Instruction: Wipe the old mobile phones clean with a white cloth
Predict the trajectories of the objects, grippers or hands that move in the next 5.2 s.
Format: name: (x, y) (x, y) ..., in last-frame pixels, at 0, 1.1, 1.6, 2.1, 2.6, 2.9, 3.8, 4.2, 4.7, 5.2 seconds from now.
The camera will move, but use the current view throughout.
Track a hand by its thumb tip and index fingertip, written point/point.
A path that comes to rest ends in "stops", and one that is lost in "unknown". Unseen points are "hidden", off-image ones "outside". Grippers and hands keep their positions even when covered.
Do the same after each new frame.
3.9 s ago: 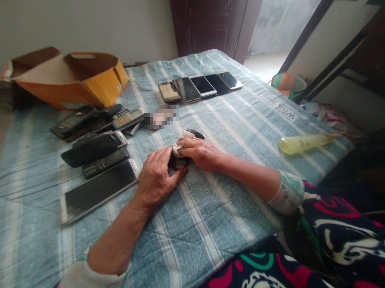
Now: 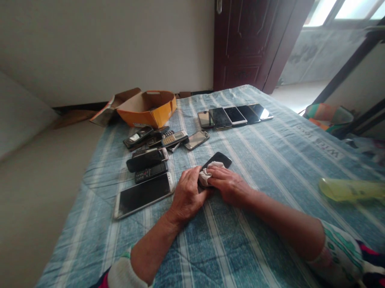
black smartphone: (215, 170) (215, 169) (211, 172) (210, 169) (220, 172) (218, 177) (213, 173) (210, 171) (213, 172) (215, 169)
white cloth: (208, 174) (209, 174) (218, 160) (216, 159) (218, 159) (217, 168) (215, 168) (212, 171) (217, 163) (223, 159)
left hand: (209, 188)/(205, 168) (212, 187)/(205, 168) (210, 188)/(206, 168) (216, 187)/(203, 168) (218, 188)/(219, 163) (217, 194)/(217, 156) (223, 188)/(213, 158) (213, 182)/(210, 158) (211, 183)/(209, 160) (213, 180)/(206, 161)
right hand: (214, 183)/(203, 184) (217, 181)/(206, 184) (225, 166)/(215, 167) (225, 165)/(214, 164) (227, 163)/(216, 164) (228, 174)/(223, 179) (219, 178)/(218, 180) (218, 178)/(213, 182) (223, 170)/(217, 172) (230, 165)/(222, 166)

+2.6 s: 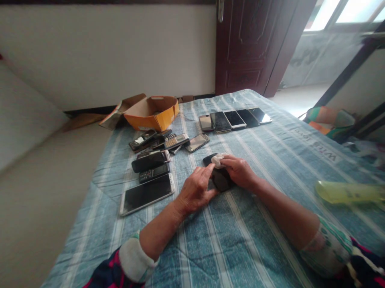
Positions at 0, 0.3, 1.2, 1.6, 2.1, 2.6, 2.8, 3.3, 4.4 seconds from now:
black smartphone: (218, 174) (217, 178) (213, 174) (210, 172) (212, 174) (214, 171) stops
white cloth: (217, 161) (216, 170) (214, 170) (211, 173) (216, 165) (222, 161) (209, 169) (212, 166) (206, 171)
left hand: (217, 188)/(218, 165) (216, 195)/(216, 158) (221, 189)/(212, 160) (212, 183)/(209, 160) (210, 184)/(208, 162) (213, 181)/(206, 163) (212, 179)/(205, 166) (211, 177)/(204, 168) (203, 183)/(206, 165)
right hand: (226, 165)/(215, 166) (226, 175)/(221, 180) (218, 179)/(217, 181) (217, 180)/(212, 183) (222, 172)/(216, 173) (228, 167)/(221, 167) (216, 176)/(208, 176) (217, 173)/(209, 173) (212, 178)/(203, 178)

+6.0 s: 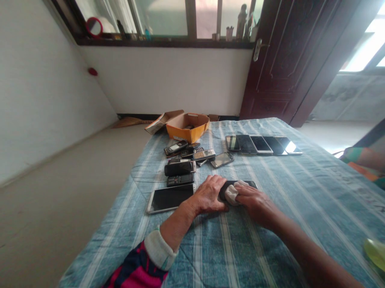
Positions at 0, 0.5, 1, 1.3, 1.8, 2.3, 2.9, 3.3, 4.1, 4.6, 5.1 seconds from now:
white cloth: (232, 193) (226, 189) (239, 192) (226, 192) (225, 191) (232, 192) (238, 186) (240, 183) (243, 179) (237, 183) (240, 182)
left hand: (226, 209)/(229, 186) (226, 204)/(229, 187) (226, 210)/(229, 186) (226, 207)/(229, 184) (226, 205)/(229, 187) (222, 200)/(228, 189) (227, 203)/(226, 192) stops
right hand: (240, 200)/(232, 204) (223, 202)/(216, 202) (245, 198)/(238, 202) (229, 201)/(223, 203) (228, 199)/(223, 201) (234, 199)/(229, 202) (243, 192)/(240, 197) (250, 189)/(240, 192) (253, 187)/(241, 186) (244, 192)/(235, 191) (247, 193)/(237, 189)

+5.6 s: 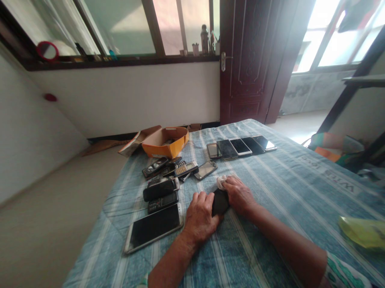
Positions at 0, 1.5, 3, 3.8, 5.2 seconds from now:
black smartphone: (220, 200) (222, 200) (223, 198) (223, 197) (221, 192)
white cloth: (221, 182) (225, 181) (233, 182) (233, 184) hidden
left hand: (218, 214)/(215, 202) (217, 215)/(216, 196) (217, 215)/(213, 193) (218, 214)/(216, 199) unknown
right hand: (228, 188)/(221, 189) (232, 188)/(226, 191) (240, 186)/(233, 186) (240, 193)/(233, 191) unknown

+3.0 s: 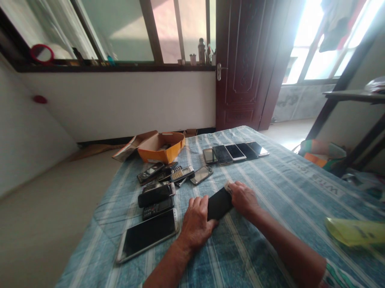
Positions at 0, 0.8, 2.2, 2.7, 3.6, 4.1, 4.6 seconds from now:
white cloth: (229, 186) (229, 189) hidden (216, 201) (214, 208) (221, 192) (218, 187)

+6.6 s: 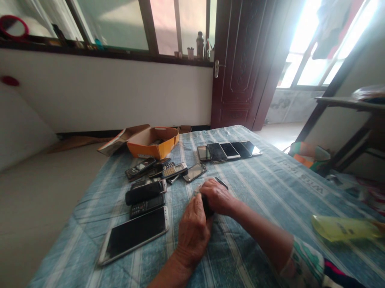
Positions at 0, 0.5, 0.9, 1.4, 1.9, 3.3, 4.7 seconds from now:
white cloth: (200, 190) (206, 183) (207, 181) (203, 186) (207, 188) (205, 192) (211, 186)
right hand: (207, 195)/(205, 200) (212, 187)/(209, 193) (215, 183)/(210, 189) (209, 193)/(201, 193) (213, 201)/(205, 194) (210, 204)/(203, 204) (217, 198)/(210, 194)

